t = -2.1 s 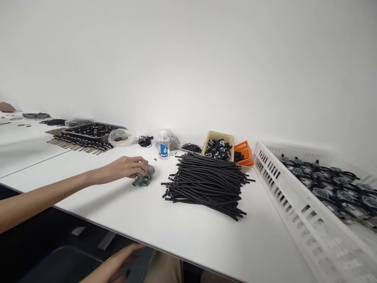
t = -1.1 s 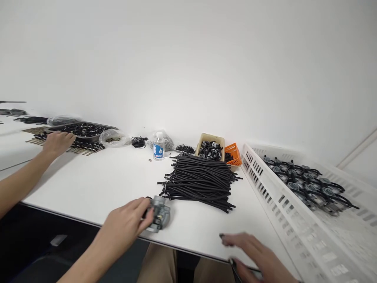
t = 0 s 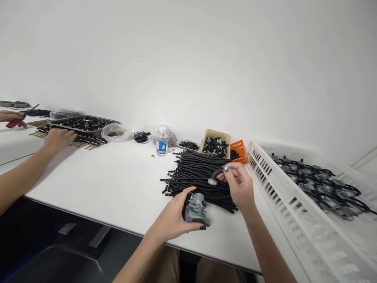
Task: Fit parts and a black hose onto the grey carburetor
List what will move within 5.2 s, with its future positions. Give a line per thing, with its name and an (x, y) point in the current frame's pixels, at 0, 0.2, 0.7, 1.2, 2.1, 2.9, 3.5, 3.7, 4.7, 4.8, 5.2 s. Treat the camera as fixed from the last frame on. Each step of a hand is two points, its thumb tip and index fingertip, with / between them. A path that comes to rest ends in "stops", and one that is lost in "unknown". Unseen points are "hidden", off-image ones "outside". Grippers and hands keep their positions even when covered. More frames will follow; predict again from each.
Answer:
carburetor cap with short curved black tube: (218, 174) (210, 195) (210, 194) (210, 193) (209, 197) (208, 196) stops
left hand: (199, 227)/(196, 188) (197, 221)/(195, 189) (200, 218)/(196, 191) stops
right hand: (225, 167)/(224, 168) (218, 195)/(215, 195) (222, 192)/(220, 189) (215, 194)/(216, 189) (206, 200)/(203, 187) (207, 199)/(202, 183) (204, 200)/(199, 188) (203, 201)/(198, 189) (206, 199)/(198, 195) stops

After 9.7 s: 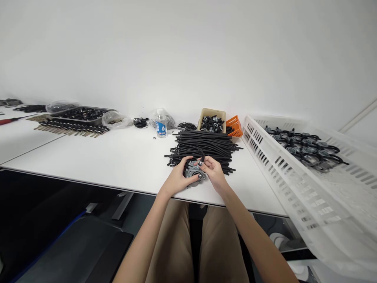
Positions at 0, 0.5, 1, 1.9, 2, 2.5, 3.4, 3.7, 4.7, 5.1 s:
carburetor cap with short curved black tube: (202, 159) (204, 158) (202, 157) (203, 161) (203, 160) (203, 159) (200, 158) (198, 160) (190, 151) (188, 149)
left hand: (198, 176)/(194, 157) (198, 175)/(194, 158) (198, 176)/(194, 158) (199, 177)/(194, 158) (198, 176)/(194, 158) (198, 176)/(194, 158) (197, 176)/(195, 160) (195, 175)/(193, 162) (184, 169)/(192, 155) (185, 162)/(188, 155)
right hand: (198, 163)/(198, 161) (206, 161)/(204, 164) (204, 161)/(202, 164) (203, 162)/(198, 162) (203, 164)/(201, 163) (201, 163)/(196, 161) (199, 160)/(199, 157) (198, 161)/(196, 159) (190, 154)/(186, 156) (196, 144)/(196, 145)

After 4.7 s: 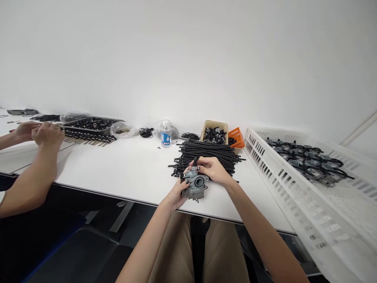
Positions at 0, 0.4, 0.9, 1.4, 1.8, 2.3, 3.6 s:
grey carburetor: (195, 186) (192, 183) (190, 181) (189, 178) (190, 178) (189, 179) (194, 182)
carburetor cap with short curved black tube: (195, 163) (193, 160) (190, 159) (188, 158) (189, 160) (188, 160) (193, 161)
long black hose: hidden hidden (267, 138) (227, 181) (226, 181) (233, 183) (214, 179)
left hand: (189, 181)/(196, 167) (190, 173)/(192, 166) (189, 171)/(189, 166) (191, 173)/(185, 164) (192, 173)/(186, 165) (191, 173)/(185, 166) (190, 174)/(191, 169)
right hand: (196, 166)/(191, 168) (200, 155)/(200, 156) (259, 143)/(260, 133) (228, 178)/(223, 182) (221, 180)/(217, 186) (225, 180)/(220, 185) (201, 190)/(206, 188)

